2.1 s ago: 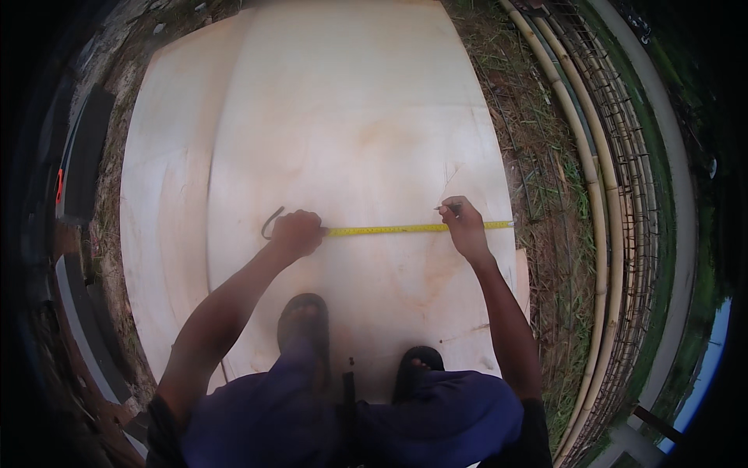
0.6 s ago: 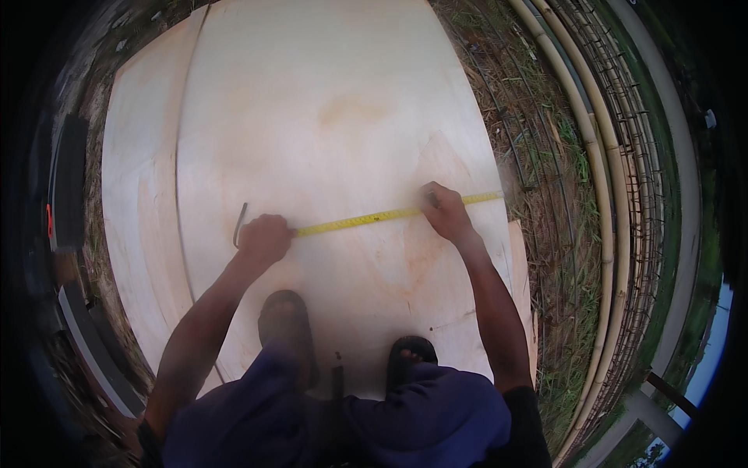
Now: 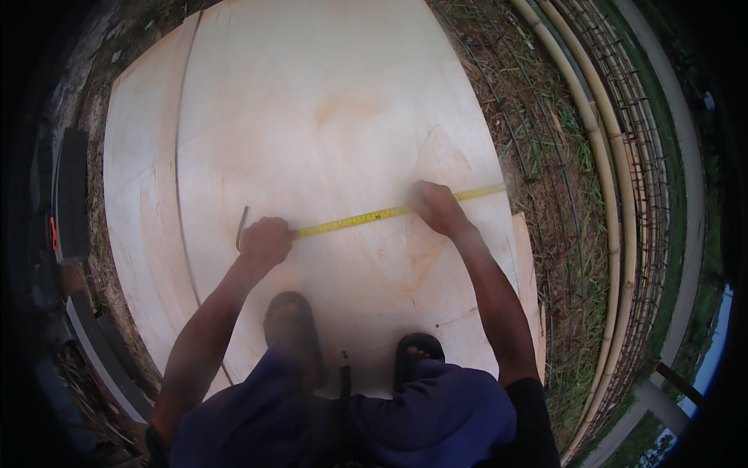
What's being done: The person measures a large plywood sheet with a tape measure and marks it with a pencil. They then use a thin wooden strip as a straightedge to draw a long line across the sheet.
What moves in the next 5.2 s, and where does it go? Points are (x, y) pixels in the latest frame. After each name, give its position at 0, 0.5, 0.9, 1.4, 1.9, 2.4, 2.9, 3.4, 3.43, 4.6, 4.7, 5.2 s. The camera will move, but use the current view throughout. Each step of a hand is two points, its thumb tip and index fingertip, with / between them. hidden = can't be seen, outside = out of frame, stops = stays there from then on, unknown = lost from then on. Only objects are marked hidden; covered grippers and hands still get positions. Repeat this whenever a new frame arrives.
yellow tape measure: (286, 235) (287, 234) (288, 234) (289, 235) (283, 232) (277, 210) (281, 221) (300, 280) (297, 288) (337, 449) (332, 450) (345, 436)
dark pencil: (418, 195) (417, 196) (418, 196) (417, 196) (461, 224) hidden hidden hidden hidden hidden hidden (502, 465)
left hand: (294, 235)/(280, 240) (295, 234)/(281, 239) (294, 234)/(280, 239) (296, 234)/(281, 239) (293, 232)/(277, 236) (286, 206)/(271, 208) (298, 213)/(282, 222) (315, 279)/(302, 277) (317, 283)/(302, 281) (345, 451)/(330, 451) (338, 453)/(328, 449) (352, 438)/(340, 436)
right hand: (410, 199)/(411, 196) (411, 198)/(412, 196) (410, 198)/(412, 196) (411, 198)/(412, 198) (465, 228)/(465, 224) (410, 451)/(411, 450) (449, 457)/(450, 455) (495, 403)/(501, 395) (496, 402)/(501, 394) (512, 391)/(515, 382) (516, 397)/(518, 388) outside/(507, 464)

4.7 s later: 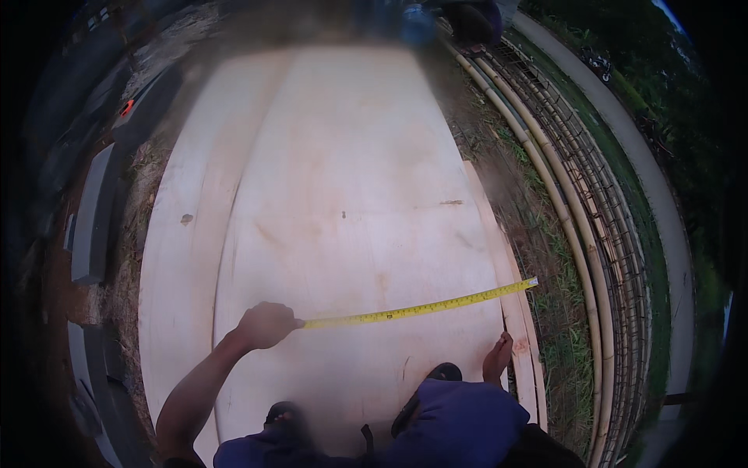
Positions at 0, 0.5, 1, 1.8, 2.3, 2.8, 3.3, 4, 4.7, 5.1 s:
yellow tape measure: (292, 323) (308, 338) (336, 363) (340, 367) (340, 375) stops
dark pencil: hidden (513, 438) (466, 441) (480, 389) (441, 346) (457, 340) (444, 347) stops
left hand: (300, 322)/(286, 329) (316, 339)/(301, 344) (345, 364)/(329, 363) (346, 368)/(330, 369) (348, 374)/(333, 375) stops
right hand: (503, 340)/(504, 335) (514, 443)/(520, 437) (469, 439)/(468, 435) (477, 386)/(474, 385) (433, 349)/(431, 346) (456, 341)/(455, 339) (436, 351)/(436, 350) stops

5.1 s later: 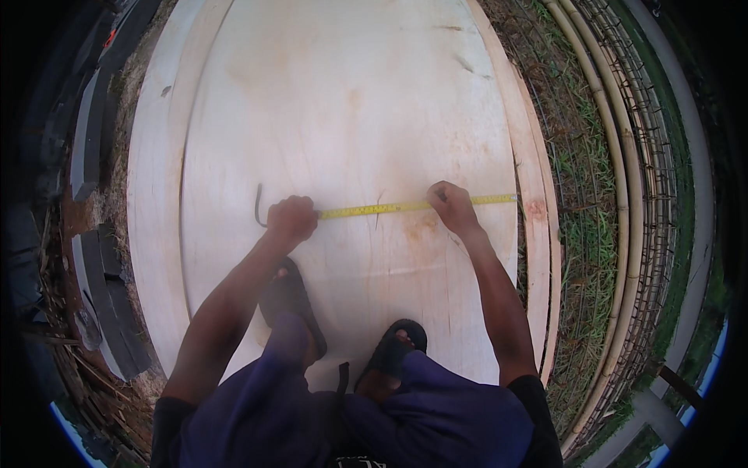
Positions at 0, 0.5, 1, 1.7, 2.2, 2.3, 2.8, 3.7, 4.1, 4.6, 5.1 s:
yellow tape measure: (312, 215) (312, 214) (308, 217) (376, 272) (400, 258) (389, 242) (458, 363) outside outside (340, 457) (341, 443)
dark pencil: (441, 194) (440, 194) (469, 209) (406, 424) hidden hidden hidden (492, 432) (490, 421) (509, 429) (509, 445)
small wood offcut: hidden hidden hidden hidden hidden (483, 431) (482, 430) (555, 448) (572, 421) stops
left hand: (317, 215)/(305, 217) (320, 213)/(304, 215) (317, 216)/(303, 219) (403, 266)/(386, 271) (433, 256)/(417, 260) (420, 239)/(405, 242) (481, 350)/(465, 355) outside outside (344, 459)/(333, 461) (349, 443)/(335, 442)
right hand: (430, 196)/(431, 193) (430, 197)/(430, 194) (468, 212)/(468, 207) (407, 414)/(411, 409) outside outside (473, 432)/(489, 422) (490, 433)/(495, 430) (488, 419)/(488, 416) (507, 427)/(512, 422) (514, 445)/(515, 435)

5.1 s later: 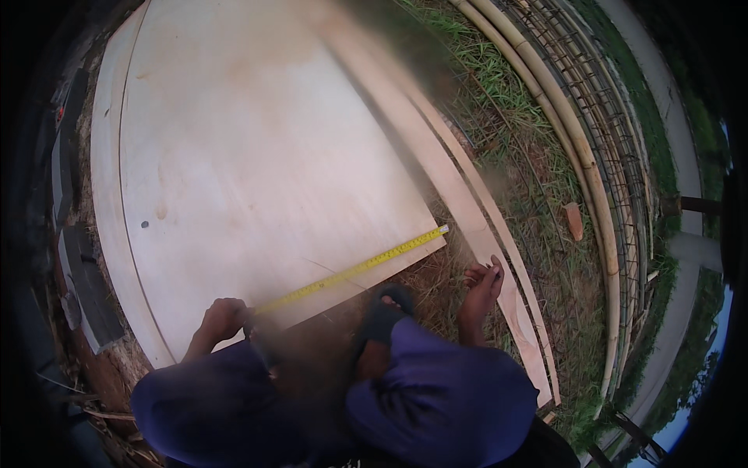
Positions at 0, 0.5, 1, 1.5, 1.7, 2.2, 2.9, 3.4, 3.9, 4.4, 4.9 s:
yellow tape measure: (244, 315) (250, 324) (257, 322) (258, 321) (257, 320) (240, 313) (243, 305) (246, 302) (256, 316) (259, 324) (264, 324)
dark pencil: (490, 274) (449, 273) (402, 272) (362, 264) (365, 265) hidden hidden (443, 241) (372, 237) (362, 264) (363, 269)
left hand: (250, 311)/(241, 318) (256, 323)/(248, 329) (263, 323)/(255, 327) (263, 320)/(253, 325) (262, 322)/(251, 328) (248, 309)/(236, 319) (249, 301)/(241, 308) (253, 300)/(244, 306) (262, 311)/(254, 319) (266, 326)/(256, 328) (268, 322)/(257, 324)
right hand: (495, 267)/(490, 256) (474, 248)/(471, 238) (391, 268)/(392, 259) (350, 266)/(353, 262) (351, 268)/(353, 259) (363, 294)/(364, 288) (430, 273)/(436, 265) (441, 233)/(438, 225) (362, 241)/(358, 238) (355, 270)/(356, 268) (355, 275)/(356, 271)

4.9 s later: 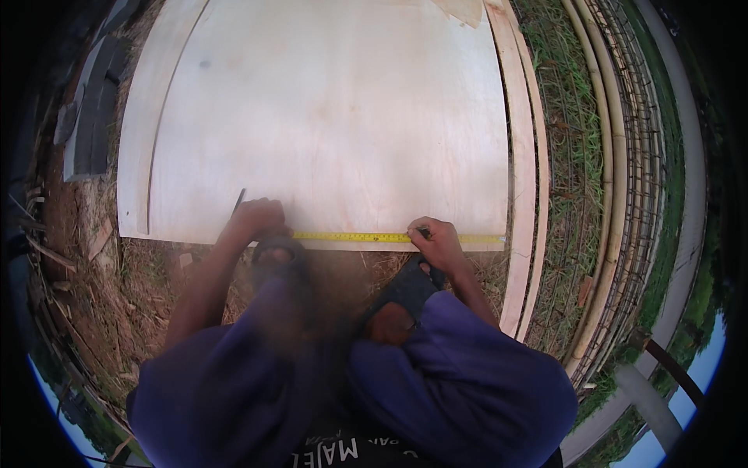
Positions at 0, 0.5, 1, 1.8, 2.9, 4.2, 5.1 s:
yellow tape measure: (282, 232) (283, 231) (285, 231) (284, 231) (281, 230) (307, 193) hidden
dark pencil: (421, 230) (420, 231) (420, 231) (420, 232) (433, 226) (522, 226) hidden
left hand: (290, 233)/(272, 228) (290, 233)/(273, 228) (290, 233)/(274, 227) (290, 233)/(274, 228) (288, 231)/(270, 230) (333, 206)/(316, 187) (202, 244)/(201, 246)
right hand: (411, 233)/(411, 229) (410, 231)/(413, 227) (410, 229)/(413, 226) (409, 230)/(413, 227) (425, 221)/(423, 216) (535, 219)/(535, 211) (453, 213)/(460, 202)

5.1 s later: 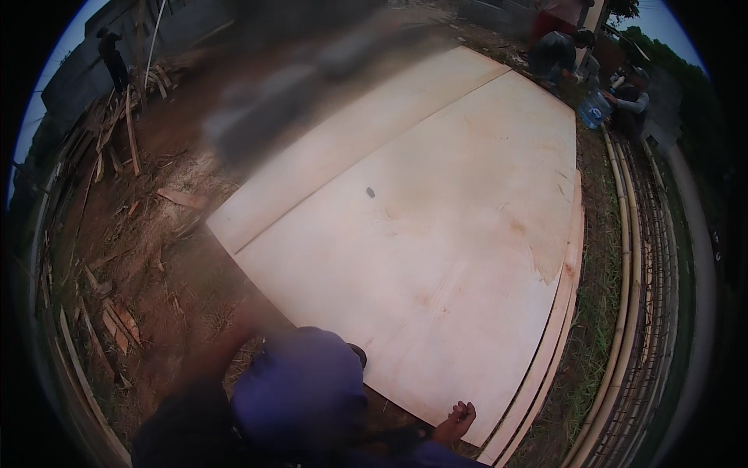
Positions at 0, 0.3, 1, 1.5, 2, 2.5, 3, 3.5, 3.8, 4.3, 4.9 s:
yellow tape measure: hidden hidden (229, 321) (229, 294) (210, 267) (196, 245) hidden hidden hidden hidden hidden
long thin plywood strip: (353, 149) (353, 149) (353, 149) (353, 149) (353, 149) (353, 149) (346, 160) (386, 154) (428, 167) (467, 205) (476, 225)
left hand: (272, 307)/(266, 306) (231, 317)/(228, 314) (221, 303)/(234, 307) (221, 277)/(236, 276) (193, 219)/(184, 225) (206, 248)/(196, 243) (253, 244)/(242, 225) (275, 260)/(261, 234) (341, 307)/(340, 292) (402, 376)/(397, 353) (399, 396)/(399, 384)
right hand: (460, 408)/(468, 403) (457, 398)/(465, 393) (448, 392)/(455, 389) (449, 389)/(455, 387) (458, 401)/(463, 399) (461, 410)/(465, 409) (461, 423)/(465, 421) (454, 432)/(455, 430) (451, 427)/(454, 424) (427, 384)/(426, 377) (435, 401)/(437, 401)

